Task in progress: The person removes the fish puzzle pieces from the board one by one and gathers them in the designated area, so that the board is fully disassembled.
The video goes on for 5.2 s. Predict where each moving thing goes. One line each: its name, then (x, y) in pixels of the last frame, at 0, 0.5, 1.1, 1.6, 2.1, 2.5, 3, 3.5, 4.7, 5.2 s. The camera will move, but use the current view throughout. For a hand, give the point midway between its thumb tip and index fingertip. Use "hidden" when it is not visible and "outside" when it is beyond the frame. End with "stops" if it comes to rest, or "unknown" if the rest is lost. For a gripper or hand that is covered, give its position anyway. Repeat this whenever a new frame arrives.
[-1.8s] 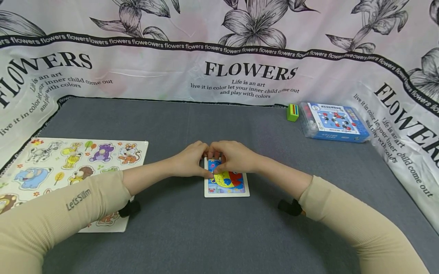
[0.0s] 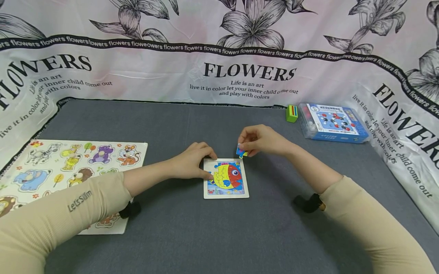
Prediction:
blue corner puzzle piece: (241, 151) (265, 152) (279, 160) stops
right hand: (242, 147) (265, 146) (279, 155) (278, 156) (277, 153) (263, 146) (237, 154) (226, 164) (223, 169) (223, 169)

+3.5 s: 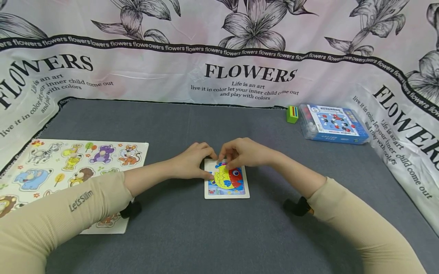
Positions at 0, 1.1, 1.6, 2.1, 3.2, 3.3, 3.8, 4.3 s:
yellow, blue and red edge puzzle piece: (224, 167) (223, 166) (223, 166) (224, 167) (223, 165) (223, 163) (251, 149) (280, 153)
right hand: (227, 165) (224, 170) (224, 170) (224, 170) (227, 163) (228, 160) (254, 146) (282, 149)

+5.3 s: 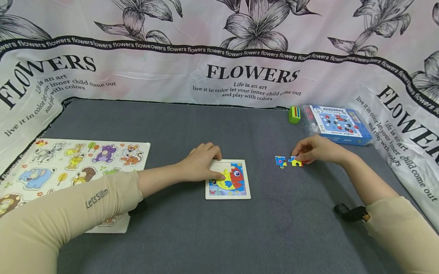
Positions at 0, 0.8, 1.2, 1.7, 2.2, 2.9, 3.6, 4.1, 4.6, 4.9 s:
red and blue fish-eye corner puzzle piece: (237, 168) (237, 168) (237, 168) (237, 169) (236, 170) (236, 170) (236, 168) (238, 167) (255, 157) (277, 151)
left hand: (226, 169) (226, 169) (227, 169) (235, 169) stops
right hand: (297, 157) (279, 148) (251, 155) (238, 165) (237, 170) (237, 172) (237, 169) (239, 165) (255, 154) (277, 148)

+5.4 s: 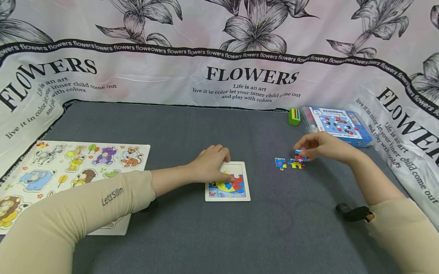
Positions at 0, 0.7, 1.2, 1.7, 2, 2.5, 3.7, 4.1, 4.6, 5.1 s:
red and blue fish-eye corner puzzle piece: (300, 155) (313, 164) stops
left hand: (235, 171) (235, 171) (234, 171) (235, 171) (235, 170) (227, 172) (221, 179) stops
right hand: (300, 151) (312, 159) (313, 160) (308, 155) (290, 149) (254, 154) (219, 179) stops

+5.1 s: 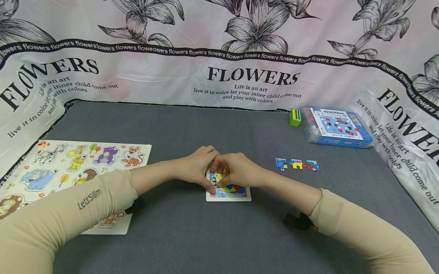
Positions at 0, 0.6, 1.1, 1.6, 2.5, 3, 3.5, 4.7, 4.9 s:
blue and yellow fish-tail puzzle piece: (215, 179) (215, 178) (219, 175) (250, 161) (285, 173) (284, 176) (283, 177) hidden hidden
left hand: (223, 179) (223, 178) (223, 177) (223, 177) (223, 176) (223, 176) (223, 176) (233, 178) (231, 180)
right hand: (219, 179) (218, 176) (222, 170) (251, 158) (284, 167) (283, 171) (284, 171) (234, 177) (231, 179)

